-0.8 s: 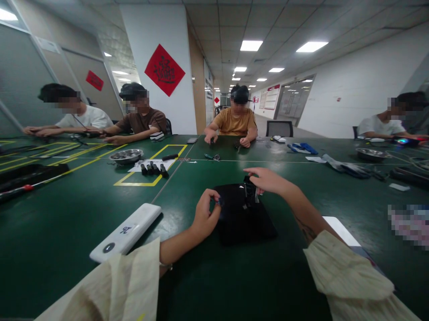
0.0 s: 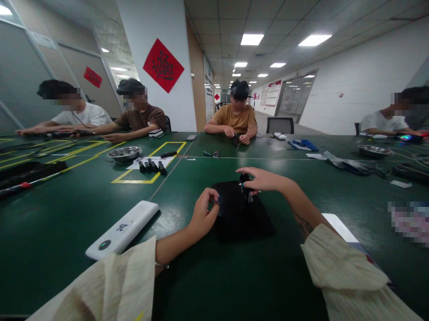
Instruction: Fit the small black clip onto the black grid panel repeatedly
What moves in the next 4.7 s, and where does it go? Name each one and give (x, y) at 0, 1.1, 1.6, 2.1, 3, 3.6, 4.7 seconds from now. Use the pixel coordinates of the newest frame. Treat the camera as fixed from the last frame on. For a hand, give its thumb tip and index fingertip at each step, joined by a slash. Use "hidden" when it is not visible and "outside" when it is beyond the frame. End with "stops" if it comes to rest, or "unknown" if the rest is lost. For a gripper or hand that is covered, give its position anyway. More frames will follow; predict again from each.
black grid panel: (241, 211) (243, 216) (243, 216) (243, 216) (226, 212) (239, 203) (231, 207)
left hand: (214, 205)/(218, 201) (217, 205)/(220, 199) (214, 202)/(221, 205) (216, 199)/(220, 209) (198, 187)/(203, 192) (218, 198)/(219, 201) (221, 202)/(222, 210)
right hand: (244, 186)/(236, 173) (258, 180)/(258, 186) (226, 204)/(227, 213) (221, 200)/(219, 200) (246, 180)/(241, 175) (250, 198)/(246, 193) (246, 198)/(243, 193)

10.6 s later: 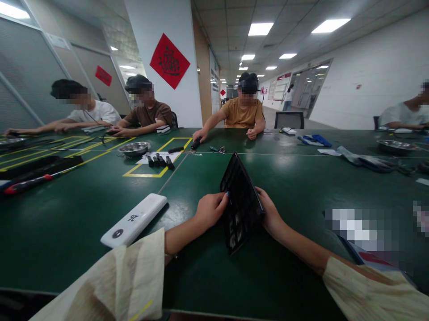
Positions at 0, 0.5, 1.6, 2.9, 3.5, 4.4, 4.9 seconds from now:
left hand: (229, 195)/(224, 208) (227, 195)/(224, 202) (227, 198)/(226, 201) (227, 197)/(225, 198) stops

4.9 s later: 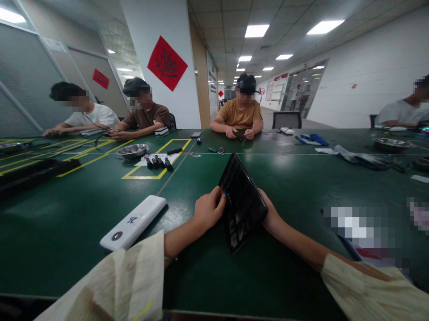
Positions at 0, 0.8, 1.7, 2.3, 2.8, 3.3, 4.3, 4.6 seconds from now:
left hand: (224, 196)/(223, 198) (225, 194)/(224, 203) (227, 196)/(224, 210) (227, 198)/(225, 207) (226, 195)/(220, 212) (226, 195)/(223, 208) stops

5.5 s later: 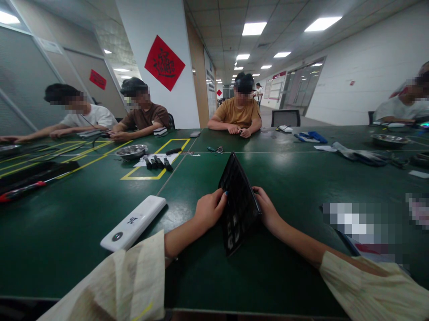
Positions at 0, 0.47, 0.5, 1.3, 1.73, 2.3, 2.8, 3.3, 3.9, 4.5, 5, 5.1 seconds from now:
left hand: (226, 195)/(223, 203) (226, 196)/(224, 204) (226, 196)/(223, 205) (225, 195)/(222, 209) (226, 194)/(218, 211) (226, 195)/(217, 212) (227, 194)/(219, 212) (227, 194)/(223, 207) (226, 195)/(223, 207) (225, 195)/(221, 210) stops

